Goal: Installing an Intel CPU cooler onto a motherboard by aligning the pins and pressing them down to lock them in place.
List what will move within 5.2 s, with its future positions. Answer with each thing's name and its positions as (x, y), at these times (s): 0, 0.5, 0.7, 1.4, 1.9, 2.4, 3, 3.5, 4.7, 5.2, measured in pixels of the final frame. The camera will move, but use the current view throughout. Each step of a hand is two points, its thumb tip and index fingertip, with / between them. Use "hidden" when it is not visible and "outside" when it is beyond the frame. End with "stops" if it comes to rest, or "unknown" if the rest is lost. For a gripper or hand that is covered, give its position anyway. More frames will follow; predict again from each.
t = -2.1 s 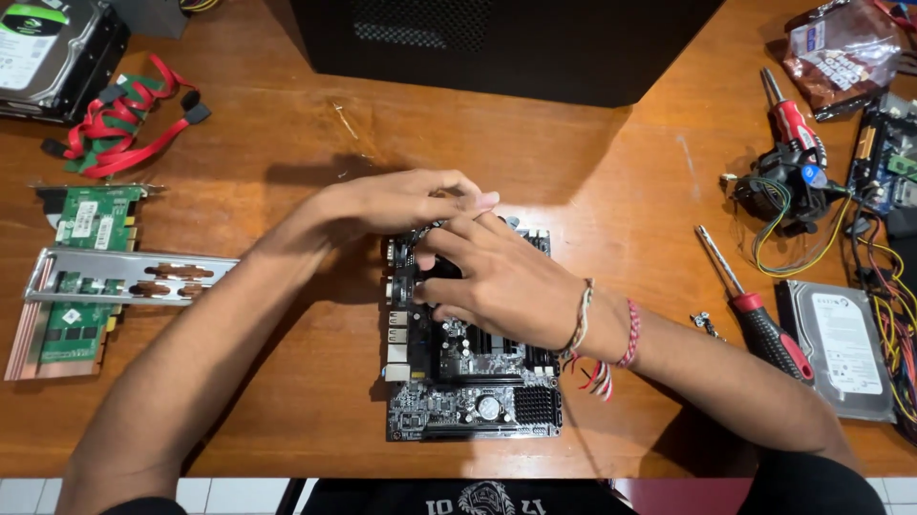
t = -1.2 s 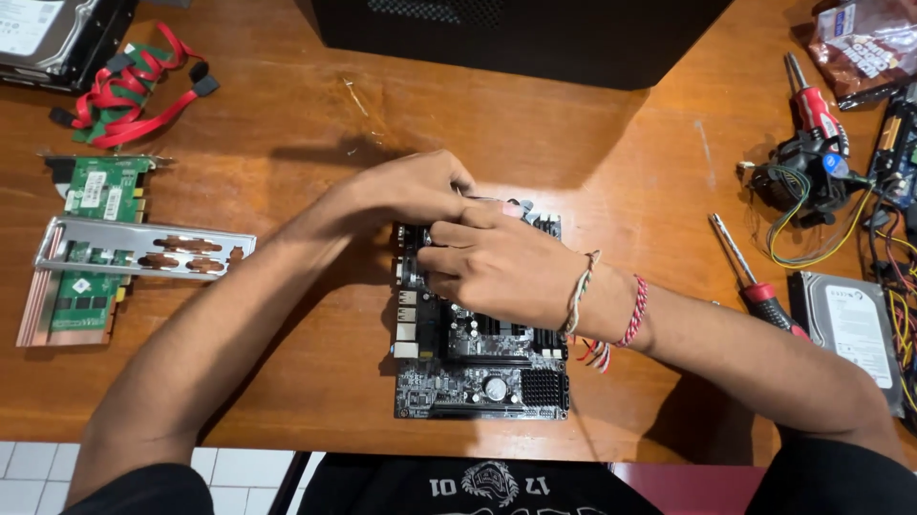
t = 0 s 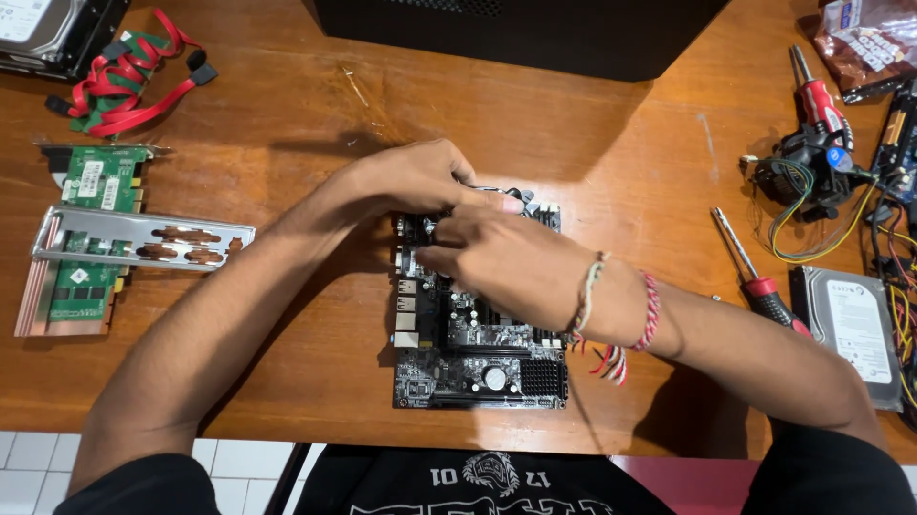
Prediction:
left hand: (489, 210)/(463, 216) (495, 203)/(471, 214) (497, 205)/(468, 215) (499, 212)/(479, 212) (494, 210)/(473, 217) (475, 177)/(487, 160) (451, 262)/(500, 160) (449, 279)/(505, 171) (476, 287)/(450, 203) (467, 261)/(442, 205)
right hand: (450, 272)/(441, 273) (452, 265)/(437, 262) (454, 269)/(443, 267) (452, 250)/(435, 257) (420, 288)/(439, 272) (441, 264)/(450, 252) (489, 223)/(501, 162) (489, 254)/(487, 210) (485, 270)/(493, 211) (509, 193)/(489, 205)

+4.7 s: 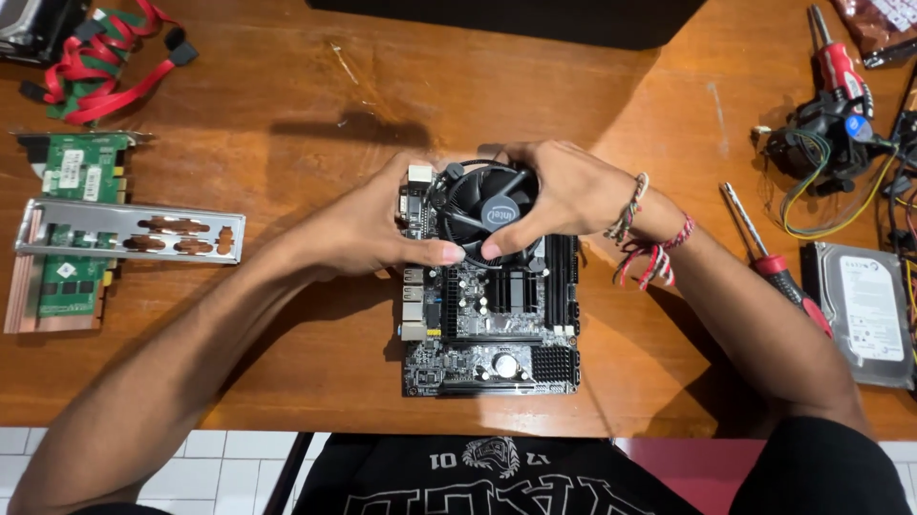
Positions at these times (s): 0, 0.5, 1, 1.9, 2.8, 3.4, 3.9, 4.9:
left hand: (472, 273)/(444, 184) (461, 246)/(437, 187) (444, 230)/(429, 178) (450, 251)/(438, 151) (451, 256)/(442, 171) (437, 222)/(426, 142) (433, 273)/(429, 253) (466, 283)/(426, 290)
right hand: (481, 255)/(490, 192) (506, 173)/(485, 186) (515, 160)/(488, 171) (522, 207)/(491, 174) (488, 267)/(466, 141) (473, 177)/(488, 190) (476, 226)/(472, 175) (475, 230)/(475, 185)

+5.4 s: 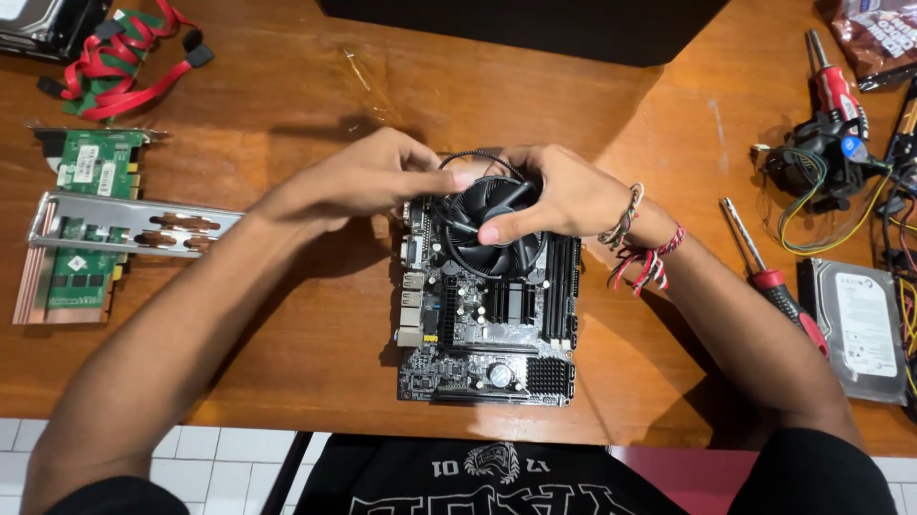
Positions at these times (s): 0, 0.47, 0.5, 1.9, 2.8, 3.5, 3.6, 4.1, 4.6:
black Intel CPU cooler: (493, 226) (501, 222) (502, 222) (515, 218) (498, 215) (499, 191) (510, 173) (568, 123) (557, 133)
black motherboard: (489, 293) (489, 290) (490, 291) (489, 290) (460, 285) (472, 285) (470, 286) (480, 289) (480, 289)
left hand: (455, 180)/(436, 197) (461, 158)/(458, 194) (458, 160)/(455, 195) (463, 193)/(470, 164) (423, 172)/(430, 147) (434, 187)/(425, 152) (428, 194)/(425, 156) (423, 184)/(425, 156) (436, 200)/(443, 144)
right hand: (476, 238)/(490, 194) (497, 239)/(485, 170) (499, 242)/(485, 171) (526, 218)/(483, 167) (483, 142)/(486, 162) (515, 250)/(483, 152) (526, 223)/(492, 137) (635, 82)/(529, 98) (623, 97)/(528, 114)

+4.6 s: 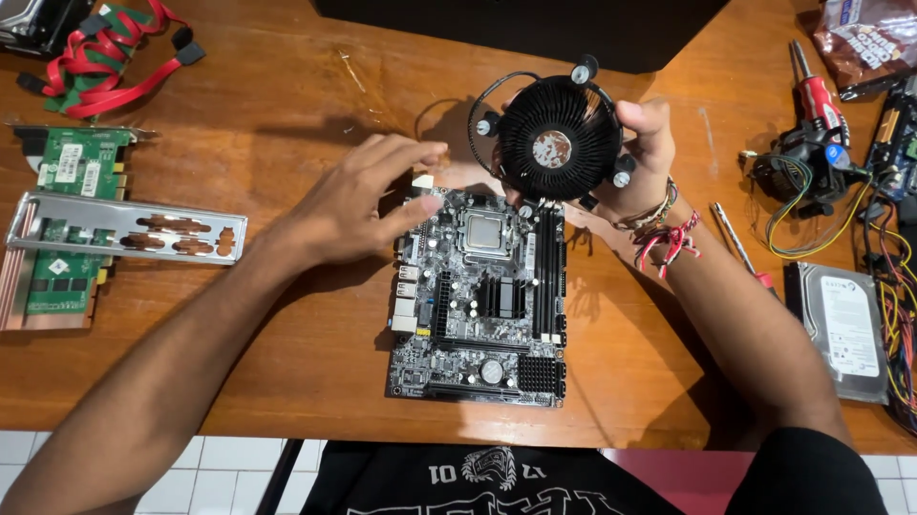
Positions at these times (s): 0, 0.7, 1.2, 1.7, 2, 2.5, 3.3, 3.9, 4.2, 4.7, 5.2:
black Intel CPU cooler: (557, 139) (486, 170) (504, 170) (521, 165) (506, 161) (508, 165) (520, 185) (509, 187) (509, 187) (513, 165) (502, 160)
left hand: (434, 204)/(441, 147) (519, 252)/(432, 93) (493, 251)/(463, 77) (500, 271)/(471, 45) (513, 257)/(472, 40) (524, 255)/(481, 36) (507, 282)/(484, 53) (513, 261)/(534, 107) (528, 257)/(544, 141) (505, 265)/(401, 4) (489, 267)/outside
right hand: (623, 104)/(528, 119) (462, 241)/(493, 101) (478, 259)/(518, 105) (484, 252)/(462, 216) (459, 220)/(480, 220) (500, 163)/(484, 190) (537, 124)/(545, 125) (512, 141)/(524, 130) (523, 153)/(536, 141) (577, 142)/(571, 100) (584, 143)/(591, 113)

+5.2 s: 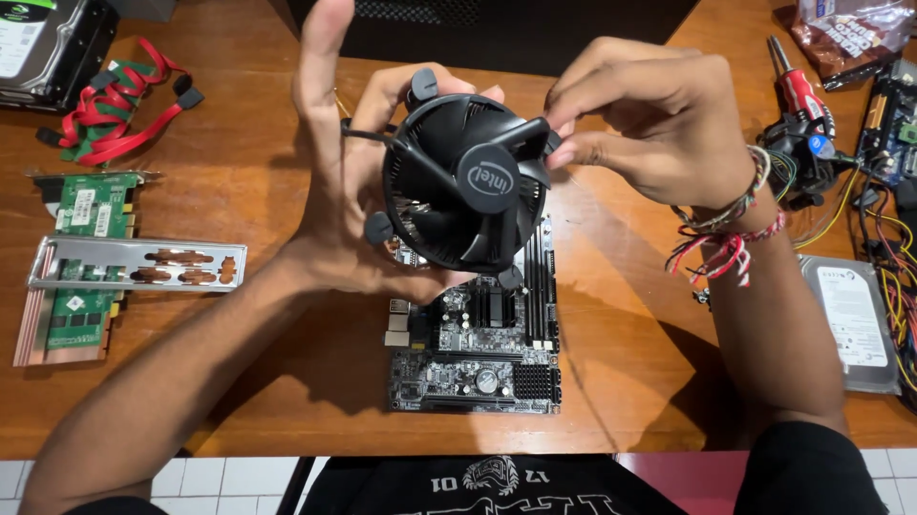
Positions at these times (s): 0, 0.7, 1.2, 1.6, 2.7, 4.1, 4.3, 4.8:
black Intel CPU cooler: (466, 183) (459, 210) (473, 220) (478, 214) (456, 166) (487, 230) (487, 226) (473, 232)
left hand: (453, 286)/(323, 17) (412, 328)/(315, 10) (441, 330)/(353, 27) (450, 326)/(347, 25) (453, 240)/(408, 33) (470, 291)/(511, 154) (468, 280)/(502, 169) (462, 283)/(484, 184)
right hand: (545, 161)/(550, 132) (553, 197)/(544, 130) (568, 224)/(589, 178) (568, 193)/(601, 171) (508, 234)/(473, 233) (493, 278)/(511, 179) (492, 276)/(510, 176) (538, 234)/(528, 206)

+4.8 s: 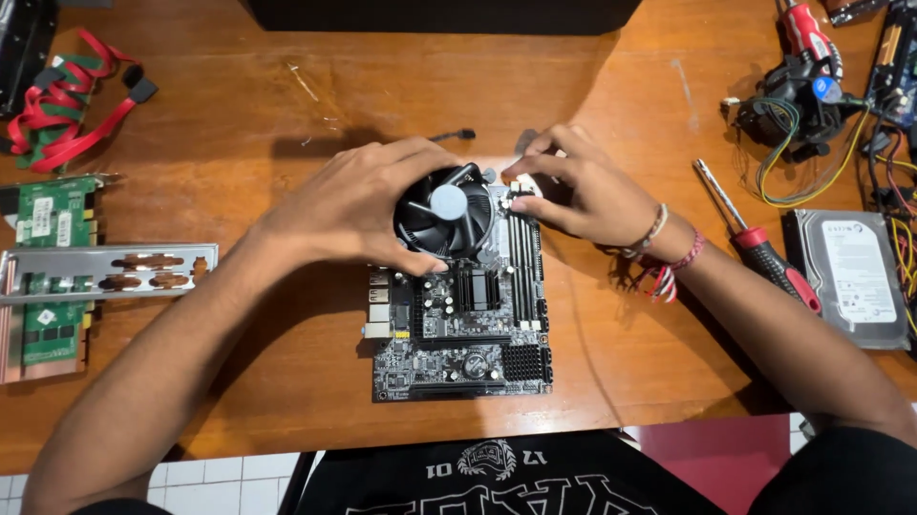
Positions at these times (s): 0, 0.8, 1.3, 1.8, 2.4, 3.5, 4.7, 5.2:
left hand: (437, 268)/(453, 160) (438, 284)/(452, 172) (440, 288)/(454, 182) (443, 280)/(469, 175) (439, 276)/(486, 172) (438, 266)/(491, 174) (454, 274)/(489, 180) (449, 287)/(497, 193)
right hand: (515, 210)/(505, 180) (511, 188)/(520, 190) (508, 188)/(517, 189) (509, 188)/(516, 186) (507, 193)/(515, 191) (508, 192)/(513, 191) (507, 191)/(519, 195) (504, 198)/(519, 199)

